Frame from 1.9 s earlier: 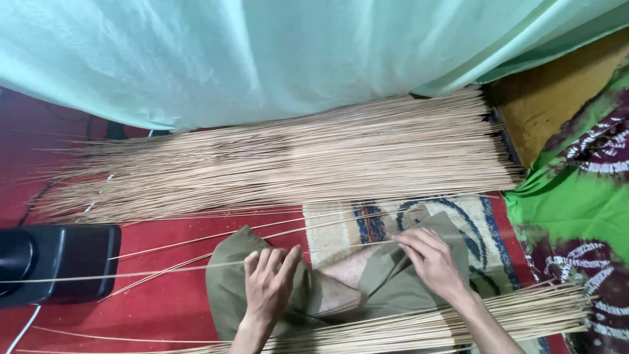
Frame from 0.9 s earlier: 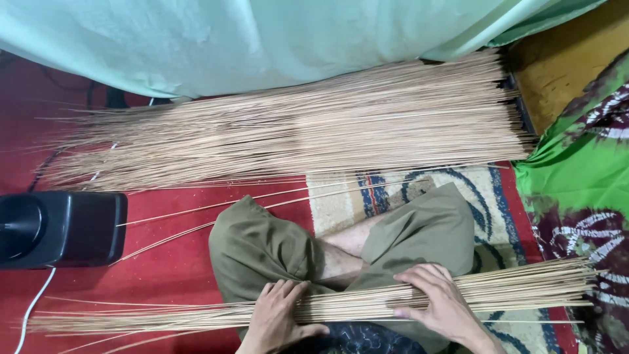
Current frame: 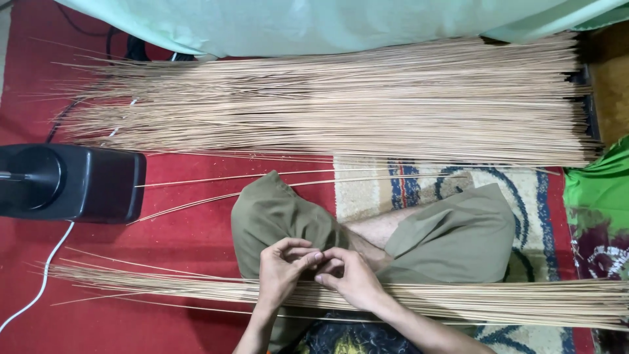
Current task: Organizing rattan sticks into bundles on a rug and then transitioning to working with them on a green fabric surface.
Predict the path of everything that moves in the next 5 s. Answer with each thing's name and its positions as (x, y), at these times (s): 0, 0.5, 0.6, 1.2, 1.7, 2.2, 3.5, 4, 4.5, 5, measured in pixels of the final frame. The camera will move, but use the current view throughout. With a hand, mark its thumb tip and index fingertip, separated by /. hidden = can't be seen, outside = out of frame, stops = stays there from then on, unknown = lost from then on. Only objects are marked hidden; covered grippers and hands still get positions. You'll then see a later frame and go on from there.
left hand: (317, 256)/(311, 245) (321, 253)/(316, 240) (324, 253)/(320, 244) (342, 193)/(336, 183) (338, 184)/(332, 179) (341, 186)/(335, 181) (340, 184)/(338, 178) (343, 185)/(340, 177) (342, 179)/(339, 160) (344, 167)/(343, 146)
right hand: (321, 279)/(318, 262) (374, 216)/(375, 207) (393, 203)/(396, 194) (417, 184)/(418, 193) (422, 180)/(430, 173) (383, 192)/(399, 203) (391, 189)/(398, 182) (397, 179)/(406, 178) (412, 156)/(414, 152) (418, 161)/(418, 160)

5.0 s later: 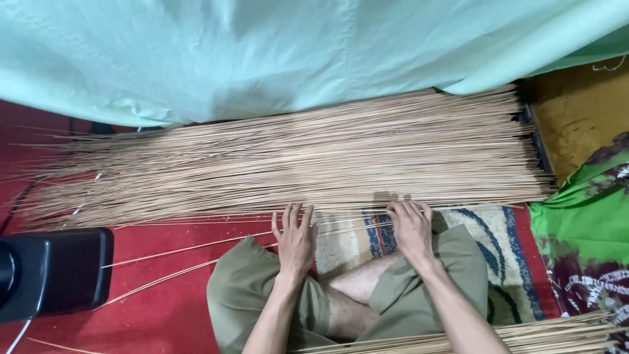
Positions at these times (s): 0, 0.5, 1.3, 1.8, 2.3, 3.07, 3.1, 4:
bundle of rattan sticks: (378, 348) (378, 348) outside outside outside outside outside outside
thin rattan stick: (334, 210) (331, 282) hidden hidden hidden hidden hidden hidden
left hand: (315, 226)/(312, 206) (306, 296)/(308, 278) (309, 340)/(295, 332) (302, 257)/(292, 247) (299, 223)/(297, 215) (301, 246)/(302, 237) (298, 253)/(300, 240) outside/(303, 346)
right hand: (387, 212)/(386, 210) (407, 275)/(400, 267) (403, 344)/(406, 339) (385, 244)/(383, 237) (378, 215)/(381, 211) (394, 237)/(390, 231) (396, 242)/(392, 234) outside

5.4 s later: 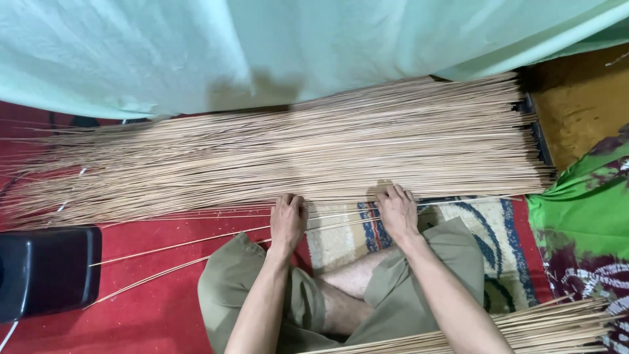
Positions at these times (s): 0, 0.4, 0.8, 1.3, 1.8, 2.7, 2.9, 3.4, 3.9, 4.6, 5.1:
bundle of rattan sticks: (383, 346) (383, 346) (383, 346) outside outside outside outside (320, 339) (324, 326) (323, 339) (321, 342)
thin rattan stick: hidden (337, 206) (338, 279) outside hidden hidden hidden hidden hidden hidden hidden
left hand: (303, 210)/(303, 204) (308, 203)/(306, 202) (310, 294)/(310, 280) outside outside outside outside outside/(264, 344) outside/(271, 341) (289, 341)/outside (282, 345)/(277, 345)
right hand: (377, 204)/(378, 199) (381, 199)/(380, 198) (412, 269)/(405, 260) outside outside outside outside/(390, 351) (380, 351)/(372, 337) (392, 341)/(384, 320) (354, 352)/(355, 346) (350, 324)/(350, 316)

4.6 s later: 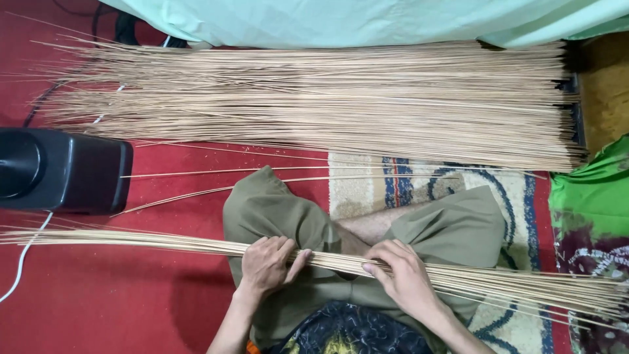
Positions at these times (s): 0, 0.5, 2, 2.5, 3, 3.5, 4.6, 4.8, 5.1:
left hand: (308, 247)/(287, 256) (302, 247)/(297, 248) (302, 245)/(291, 248) stops
right hand: (365, 266)/(367, 263) (365, 242)/(366, 237) (366, 237)/(371, 232) (360, 264)/(362, 262) (365, 251)/(364, 247) (358, 255)/(362, 247) (356, 258)/(359, 253) (361, 256)/(362, 251) (357, 240)/(363, 233)

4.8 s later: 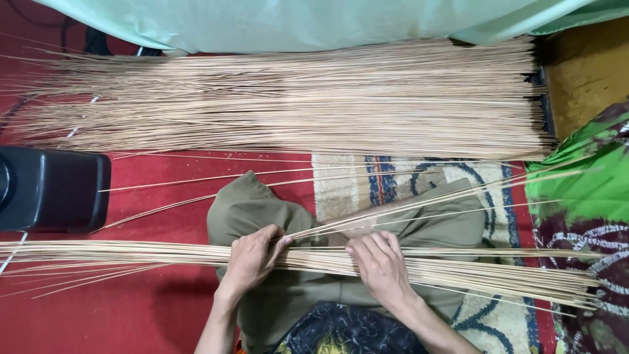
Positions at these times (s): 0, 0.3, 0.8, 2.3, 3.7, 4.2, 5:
right hand: (349, 250)/(350, 245) (345, 234)/(350, 227) (351, 250)/(350, 243) (347, 237)/(357, 230) (349, 241)/(357, 235) (347, 255)/(349, 253) (346, 233)/(350, 225)

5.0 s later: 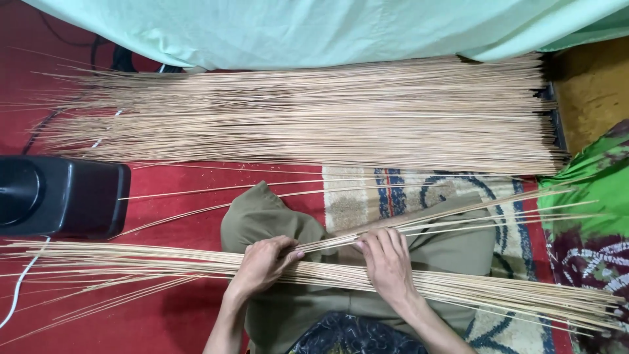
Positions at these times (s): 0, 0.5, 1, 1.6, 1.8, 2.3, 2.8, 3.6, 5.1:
left hand: (302, 255)/(294, 250) (299, 249)/(294, 251) (299, 246)/(294, 249) (301, 240)/(298, 243) (297, 244)/(297, 245) (297, 248)/(296, 248) (300, 249)/(296, 247) (302, 254)/(297, 252) (297, 246)/(291, 248)
right hand: (358, 244)/(362, 236) (355, 245)/(359, 242) (347, 263)/(353, 268) (353, 259)/(354, 260) (350, 260)/(353, 262) (350, 267)/(352, 266) (357, 265)/(361, 264) (360, 253)/(359, 250) (356, 254)/(358, 250)

